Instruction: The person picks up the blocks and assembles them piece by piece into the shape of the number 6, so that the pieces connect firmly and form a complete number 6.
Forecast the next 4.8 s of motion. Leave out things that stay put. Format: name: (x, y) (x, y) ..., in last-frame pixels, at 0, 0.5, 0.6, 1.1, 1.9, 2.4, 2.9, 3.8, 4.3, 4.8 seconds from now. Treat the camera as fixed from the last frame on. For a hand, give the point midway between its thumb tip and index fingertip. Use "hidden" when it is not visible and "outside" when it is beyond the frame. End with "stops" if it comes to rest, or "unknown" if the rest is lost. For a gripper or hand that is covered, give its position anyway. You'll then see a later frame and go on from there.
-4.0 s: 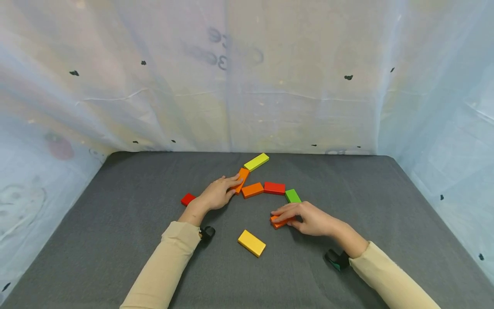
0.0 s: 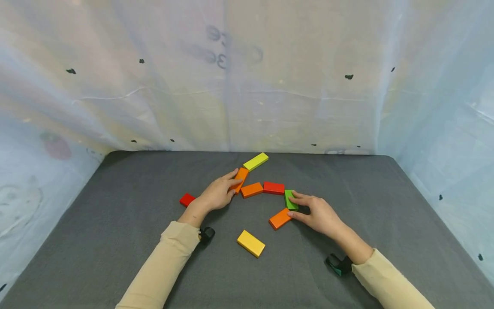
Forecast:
red block: (188, 201) (188, 201) (188, 201) (190, 202) (193, 203) (198, 202) (210, 203) (218, 204) (222, 204) (230, 204)
left hand: (236, 186) (228, 190) (224, 191) (208, 196) (194, 203) (198, 203) (209, 204) (214, 208) (216, 209) (226, 209)

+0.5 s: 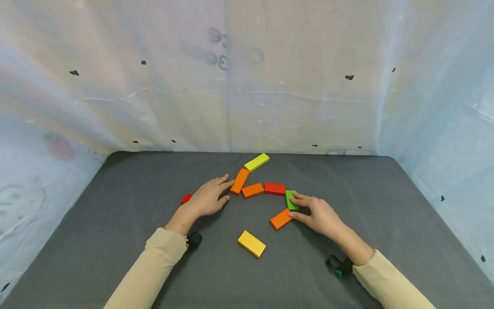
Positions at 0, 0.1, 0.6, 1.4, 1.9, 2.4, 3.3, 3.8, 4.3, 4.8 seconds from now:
red block: (188, 200) (188, 200) (191, 201) (194, 203) (199, 202) (211, 203) (219, 205) (223, 204) (231, 204) (234, 204)
left hand: (228, 190) (225, 191) (209, 196) (195, 203) (199, 203) (210, 204) (215, 208) (217, 210) (227, 209) (229, 209)

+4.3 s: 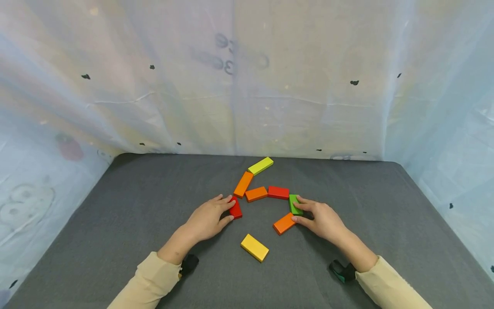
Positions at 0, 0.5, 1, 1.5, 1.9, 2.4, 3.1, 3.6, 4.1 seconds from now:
left hand: (231, 212) (232, 211) (234, 211) (235, 211) (234, 205) stops

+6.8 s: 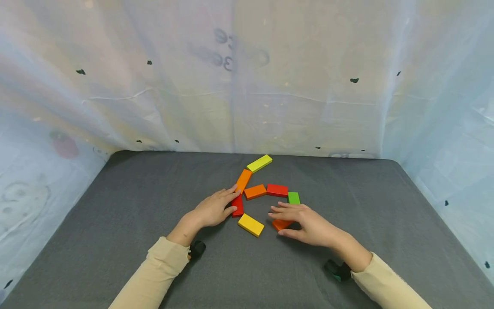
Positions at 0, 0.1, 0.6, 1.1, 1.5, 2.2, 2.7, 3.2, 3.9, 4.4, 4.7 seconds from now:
right hand: (271, 226) (274, 226) (282, 224) (282, 223) (280, 224) (274, 227) (275, 223) (286, 210) (292, 205) (291, 207) (291, 209)

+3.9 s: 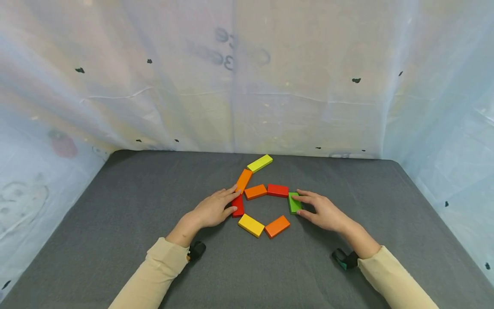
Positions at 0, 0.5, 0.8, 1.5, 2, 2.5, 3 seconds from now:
right hand: (293, 205) (292, 207) (291, 209) (287, 212) (286, 203) (280, 196) (280, 199)

